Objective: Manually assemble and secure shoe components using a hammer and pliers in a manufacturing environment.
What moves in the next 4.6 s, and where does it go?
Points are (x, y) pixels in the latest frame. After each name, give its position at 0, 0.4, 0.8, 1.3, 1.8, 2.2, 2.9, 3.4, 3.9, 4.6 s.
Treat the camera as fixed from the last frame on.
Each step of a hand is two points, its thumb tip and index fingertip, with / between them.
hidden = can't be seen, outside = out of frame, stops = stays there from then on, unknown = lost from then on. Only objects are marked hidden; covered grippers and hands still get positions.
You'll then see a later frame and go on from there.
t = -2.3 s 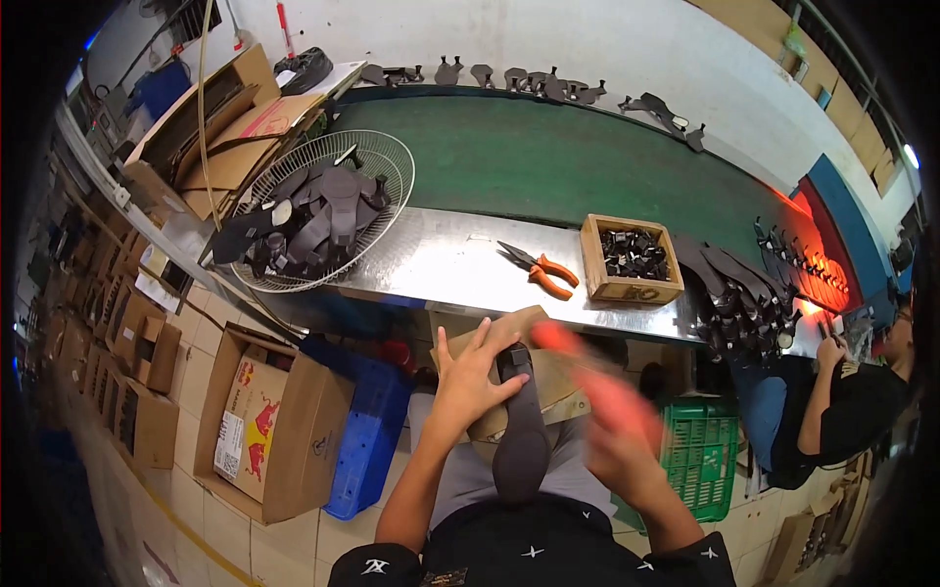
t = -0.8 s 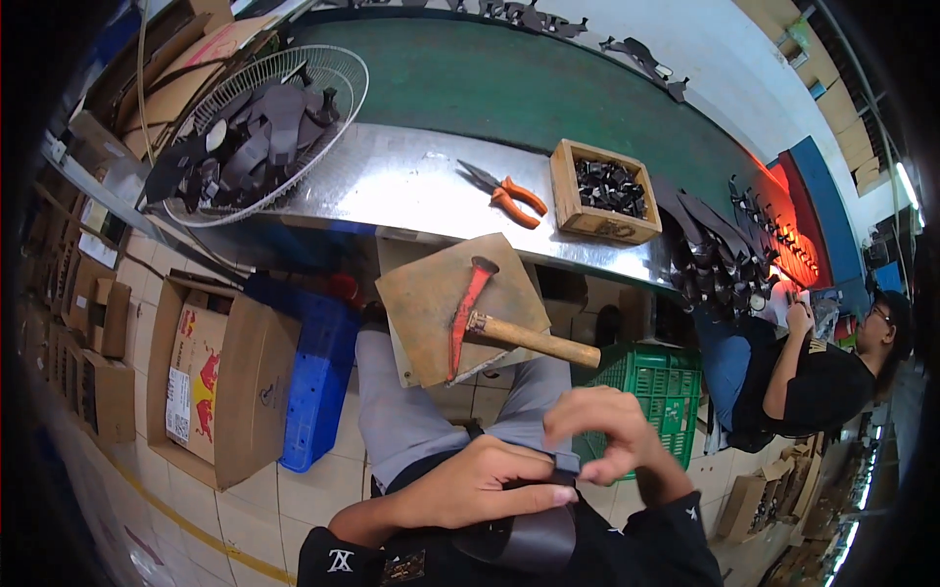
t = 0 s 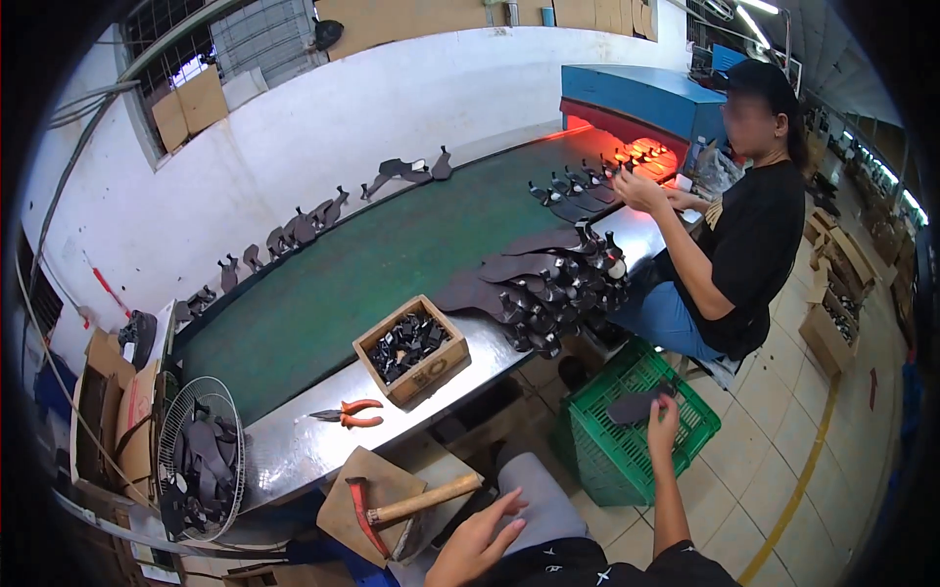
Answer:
red-headed hammer with wooden handle: (399, 509) (399, 509) (399, 509) (399, 509) (399, 509) (399, 509) (399, 509) (399, 509) (399, 509) (574, 494)
dark high-heeled shoe sole: hidden (533, 249) (531, 234) (486, 268) (488, 204) (205, 232) (192, 429) stops
dark high-heeled shoe sole: hidden hidden hidden hidden hidden hidden (514, 260) (504, 245) (298, 524) (398, 542)
left hand: (522, 523)/(519, 493) (502, 536)/(505, 515) (468, 545)/(472, 526) (462, 533)/(464, 513) (436, 544)/(434, 520) (408, 552)/(411, 531) (394, 578)/(404, 565) (460, 555)/(468, 536) (319, 526)/(284, 514) (365, 403)/(362, 384)
right hand: (652, 401)/(662, 394) (580, 236)/(579, 232) (562, 197)/(570, 192) (502, 243)/(514, 236) (506, 172)/(513, 179) (191, 194)/(214, 199) (527, 253)/(545, 228) (510, 215)/(520, 225) (364, 548)/(315, 504) (554, 513)/(551, 516)

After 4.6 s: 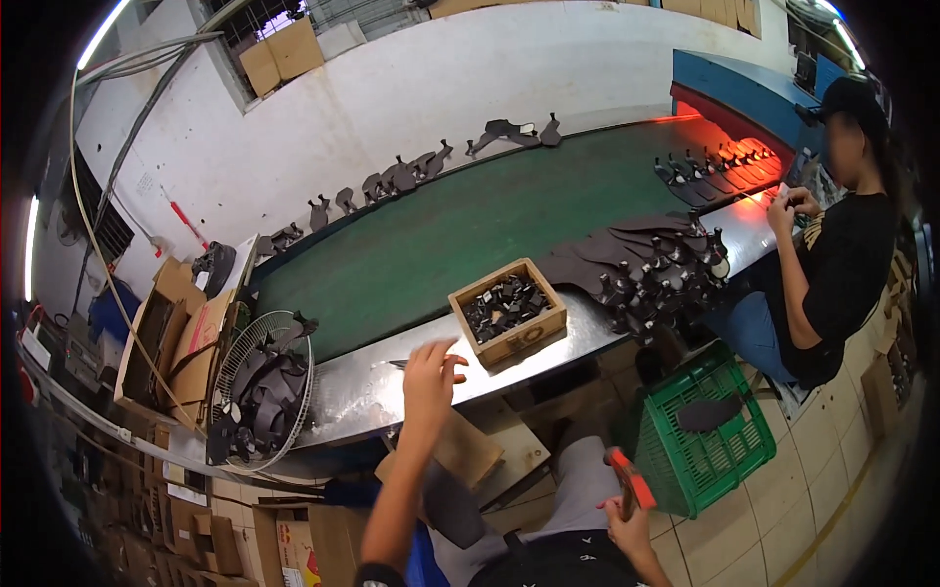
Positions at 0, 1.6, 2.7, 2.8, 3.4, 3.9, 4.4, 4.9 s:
red-headed hammer with wooden handle: (629, 492) (422, 420) (437, 455) (438, 458) (451, 467) (485, 440) (446, 474) (446, 474)
dark high-heeled shoe sole: (451, 506) (484, 493) (487, 498) (487, 498) (492, 503) (500, 507) outside outside
small black heel tip: hidden (423, 442) (428, 448) (428, 450) (433, 462) (438, 472) (472, 542) outside
left hand: (453, 360)/(454, 342) (432, 444)/(421, 429) (432, 453)/(428, 439) (432, 452)/(429, 440) (448, 462)/(384, 422) (439, 475)/(430, 460) (474, 563)/(489, 555) outside
right hand: (605, 507)/(601, 509) (431, 439)/(429, 428) (456, 484)/(450, 463) (457, 486)/(453, 466) (482, 492)/(460, 469) (490, 477)/(478, 451) (476, 513)/(450, 494) outside/(484, 579)

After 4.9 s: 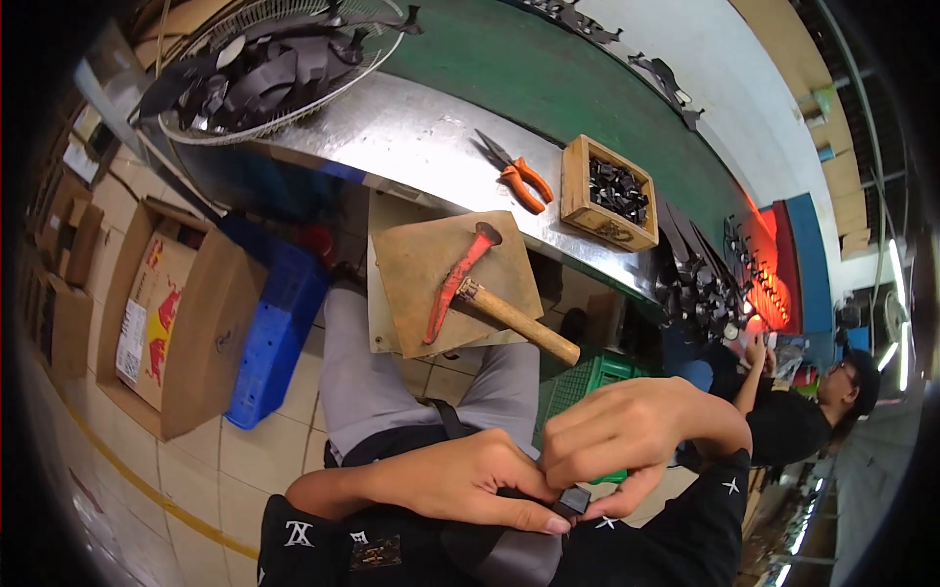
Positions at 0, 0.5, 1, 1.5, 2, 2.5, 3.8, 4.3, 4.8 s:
red-headed hammer with wooden handle: (493, 305) (493, 305) (493, 305) (493, 305) (493, 305) (502, 340) (724, 362) (606, 257) (550, 196)
dark high-heeled shoe sole: (521, 546) (523, 562) (499, 439) (311, 17) stops
dark high-heeled shoe sole: hidden hidden hidden (731, 288) (672, 237) (451, 324) (579, 396) (463, 308) (471, 338)
small black heel tip: (574, 500) (587, 538) (508, 368) hidden hidden hidden hidden hidden hidden
small black heel tip: hidden hidden hidden hidden hidden hidden (666, 297) (545, 285) (488, 235)
left hand: (557, 530)/(546, 519) (548, 564)/(557, 549) (505, 397)/(510, 359) (257, 69)/(234, 50) (617, 294)/(625, 204) (471, 253)/(436, 173) (673, 285)/(661, 283) (470, 216)/(445, 183) (475, 257)/(472, 235)
right hand: (583, 511)/(565, 485) (584, 548)/(571, 521) (583, 390)/(571, 334) (722, 290)/(728, 291) (670, 248)/(654, 234) (519, 374)/(538, 332) (669, 356)/(673, 334) (557, 293)/(554, 279) (510, 242)/(503, 236)

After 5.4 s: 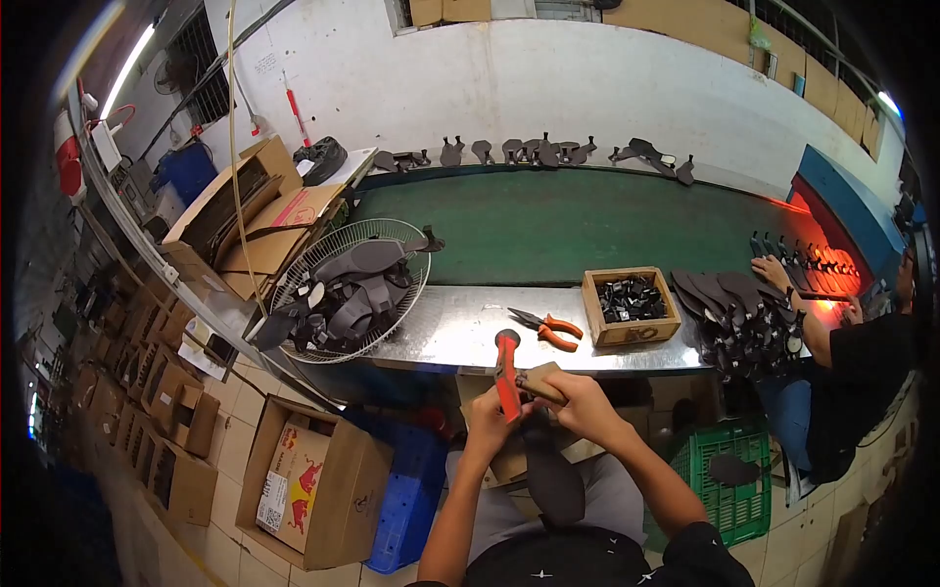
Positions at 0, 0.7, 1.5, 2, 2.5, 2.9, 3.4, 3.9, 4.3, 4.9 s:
red-headed hammer with wooden handle: (529, 383) (568, 399) (592, 405) (616, 384) (560, 429) stops
dark high-heeled shoe sole: (549, 470) (549, 467) (552, 468) (563, 494) (574, 553) (583, 586) (569, 554) (721, 494) stops
dark high-heeled shoe sole: hidden hidden hidden hidden hidden hidden hidden hidden (764, 371) (539, 422)
small black heel tip: (534, 390) (531, 399) (536, 400) (548, 435) (577, 497) (619, 541) (570, 513) hidden hidden hidden
left hand: (533, 408)/(520, 392) (532, 405)/(530, 392) (540, 422)/(502, 366) (542, 451)/(542, 433) (576, 522)/(588, 518) (602, 561)/(607, 562) (573, 530)/(568, 524) (625, 459)/(607, 407) (606, 445)/(604, 410) (558, 421)/(524, 395)
right hand: (545, 403)/(539, 388) (578, 436)/(580, 411) (593, 439)/(600, 428) (612, 414)/(612, 396) (575, 485)/(562, 461) (622, 552)/(609, 535) (604, 537)/(566, 479) (735, 483)/(739, 477) (772, 390)/(781, 379) (624, 443)/(601, 379)

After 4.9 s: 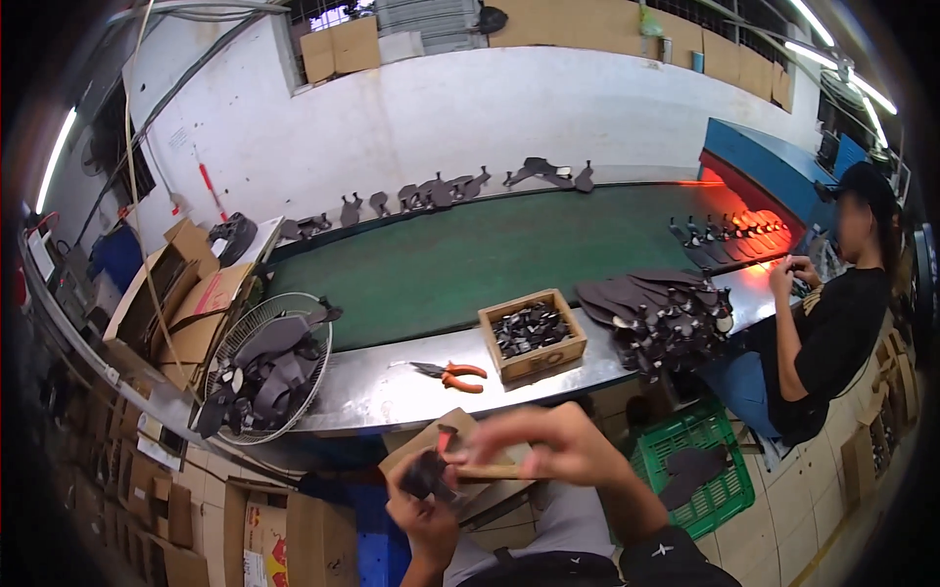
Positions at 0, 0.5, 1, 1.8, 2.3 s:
red-headed hammer with wooden handle: (479, 471) (580, 485) (601, 502) (634, 381) (579, 425)
dark high-heeled shoe sole: (426, 477) (462, 498) stops
small black heel tip: hidden hidden hidden (514, 322) (521, 441)
left hand: (454, 470)/(418, 450) (445, 458)/(399, 431) (522, 347)/(517, 342) (515, 324)/(512, 323) (506, 442)/(515, 437)
right hand: (511, 486)/(479, 427) (598, 508)/(598, 497) (584, 513)/(586, 506) (602, 400)/(597, 389) (526, 455)/(535, 429)

